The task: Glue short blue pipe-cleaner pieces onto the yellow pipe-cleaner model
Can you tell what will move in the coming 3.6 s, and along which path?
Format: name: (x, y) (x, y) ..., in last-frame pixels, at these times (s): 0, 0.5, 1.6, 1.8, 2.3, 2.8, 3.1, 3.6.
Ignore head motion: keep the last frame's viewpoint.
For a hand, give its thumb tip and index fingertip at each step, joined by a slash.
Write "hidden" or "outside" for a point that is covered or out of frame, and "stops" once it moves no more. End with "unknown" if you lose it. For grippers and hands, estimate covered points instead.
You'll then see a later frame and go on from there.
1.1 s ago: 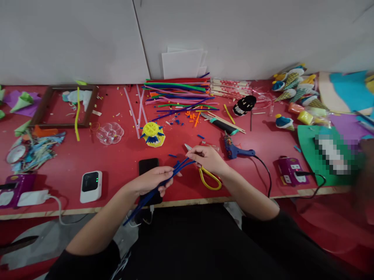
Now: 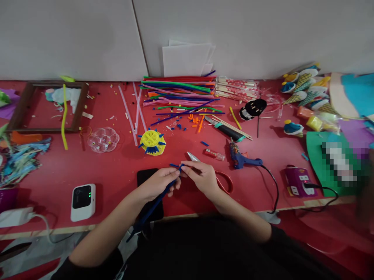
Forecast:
long blue pipe cleaner: (154, 201) (159, 204) (157, 198) (160, 199) (164, 201) (163, 204) stops
long blue pipe cleaner: (156, 203) (161, 205) (159, 199) (161, 199) (165, 202) (165, 204) stops
left hand: (183, 173)/(186, 179) (182, 176)/(178, 176) (169, 171)/(170, 165) (171, 169)/(169, 159) (179, 169)/(181, 166) (180, 168)/(184, 170) (183, 170)/(185, 174) (184, 172)/(184, 173)

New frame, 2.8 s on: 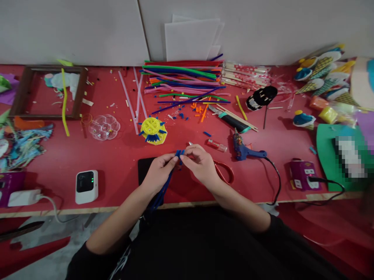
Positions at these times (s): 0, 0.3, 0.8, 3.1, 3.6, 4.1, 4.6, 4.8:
long blue pipe cleaner: (162, 191) (162, 191) (162, 191) (236, 47) (189, 120) (181, 123) (179, 125) (174, 114)
long blue pipe cleaner: (164, 191) (163, 192) (164, 193) (236, 51) (190, 120) (182, 123) (180, 125) (176, 114)
left hand: (180, 156)/(184, 159) (183, 158)/(185, 163) (184, 160)/(184, 162) (168, 197)/(180, 186) (201, 140)/(197, 148) (199, 160)/(193, 161) (197, 159)/(192, 160) (197, 158)/(192, 160)
right hand: (182, 156)/(183, 159) (181, 159)/(180, 151) (181, 156)/(176, 153) (368, 44)/(342, 59) (201, 149)/(197, 156) (195, 170)/(192, 168) (192, 167)/(192, 167) (192, 164)/(191, 165)

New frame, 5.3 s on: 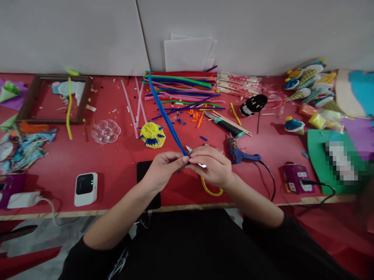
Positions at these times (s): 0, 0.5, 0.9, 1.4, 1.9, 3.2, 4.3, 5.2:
long blue pipe cleaner: (164, 115) (172, 115) (175, 120) (178, 122) (179, 127) (202, 133) (200, 115) (188, 124)
long blue pipe cleaner: (166, 115) (173, 115) (177, 120) (180, 122) (181, 127) (204, 134) (202, 115) (189, 124)
left hand: (191, 159)/(188, 162) (191, 160)/(186, 161) (192, 160)/(188, 160) (194, 163)/(189, 164) (195, 169)/(193, 175) (198, 179)/(195, 178) (197, 177)/(195, 180) (192, 162)/(193, 163)
right hand: (188, 165)/(188, 165) (187, 167)/(187, 166) (190, 166)/(188, 166) (189, 164)/(190, 168) (190, 167)/(185, 163) (192, 167)/(190, 167) (187, 171)/(193, 175) (189, 168)/(190, 167)

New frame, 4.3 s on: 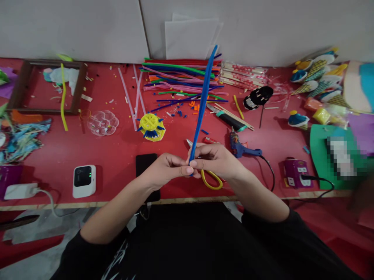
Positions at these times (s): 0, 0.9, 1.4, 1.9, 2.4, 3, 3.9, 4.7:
long blue pipe cleaner: (203, 105) (189, 115) (167, 115) (171, 120) (171, 118) (173, 111) (198, 132) (203, 131)
long blue pipe cleaner: (205, 106) (190, 115) (182, 123) (181, 123) (184, 125) (187, 125) (205, 138) (209, 139)
left hand: (197, 171)/(195, 173) (192, 155)/(193, 157) (192, 157)/(192, 159) (191, 156)/(192, 160) (194, 159)/(194, 164) (197, 164)/(193, 171) (201, 182)/(204, 179) (196, 181)/(201, 180)
right hand: (188, 165)/(193, 168) (189, 161)/(189, 160) (190, 162)/(185, 155) (189, 164)/(186, 156) (191, 163)/(187, 150) (189, 174)/(190, 157) (192, 162)/(191, 164) (195, 160)/(194, 164)

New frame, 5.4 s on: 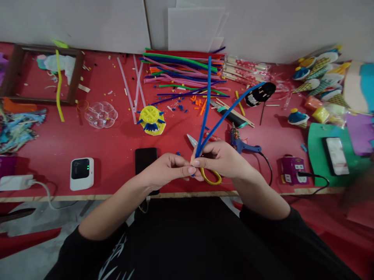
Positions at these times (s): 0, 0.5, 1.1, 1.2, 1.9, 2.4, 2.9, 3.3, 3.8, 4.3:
long blue pipe cleaner: (207, 107) (178, 98) (166, 105) (172, 103) (182, 120) (193, 127) (194, 128) (193, 126) (190, 123) (190, 123)
long blue pipe cleaner: (222, 119) (169, 114) (185, 108) (190, 117) (195, 127) (201, 132) (201, 133) (200, 131) (197, 128) (197, 128)
scissors with yellow and red handles: (207, 162) (207, 162) (208, 158) (208, 158) (217, 175) (213, 177) (211, 176) (210, 175) (213, 168) (215, 160)
left hand: (201, 172)/(199, 178) (193, 155)/(191, 159) (186, 160)/(189, 166) (184, 163)/(186, 170) (184, 165)/(181, 173) (185, 170)/(181, 179) (183, 170)/(180, 178) (184, 169)/(182, 176) (169, 152)/(172, 153) (173, 152)/(173, 152)
right hand: (187, 167)/(193, 167) (192, 163)/(190, 160) (212, 167)/(212, 163) (215, 171)/(214, 164) (214, 183)/(223, 190) (210, 188)/(220, 193) (209, 187)/(219, 192) (203, 186)/(219, 193) (216, 178)/(222, 173) (202, 152)/(200, 155)

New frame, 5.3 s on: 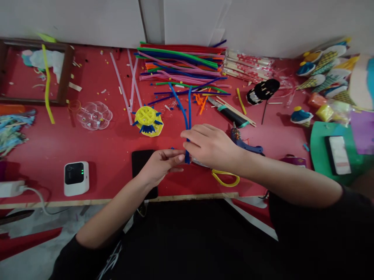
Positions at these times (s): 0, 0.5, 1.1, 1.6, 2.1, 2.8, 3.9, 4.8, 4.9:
long blue pipe cleaner: (184, 115) (182, 120) (180, 118) (181, 122) (178, 120) (217, 112) (219, 112) (206, 103) (203, 106)
long blue pipe cleaner: (190, 115) (187, 120) (187, 125) (187, 125) (187, 125) (216, 122) (223, 121) (211, 113) (209, 114)
short blue pipe-cleaner piece: hidden hidden hidden hidden hidden hidden (175, 150) (186, 162) (187, 163)
left hand: (188, 158)/(184, 157) (189, 158)/(184, 159) (195, 158)/(190, 161) (194, 158)/(190, 161) (196, 161)/(190, 164) (199, 174)/(197, 178) (173, 151)/(173, 152) (193, 162)/(185, 159) (194, 165)/(185, 160)
right hand: (187, 145)/(191, 149) (191, 149)/(179, 147) (194, 167)/(191, 168) (192, 166)/(191, 164) (194, 167)/(190, 167) (193, 171)/(194, 164) (190, 161)/(192, 160) (183, 155)/(188, 155) (182, 158)/(186, 156)

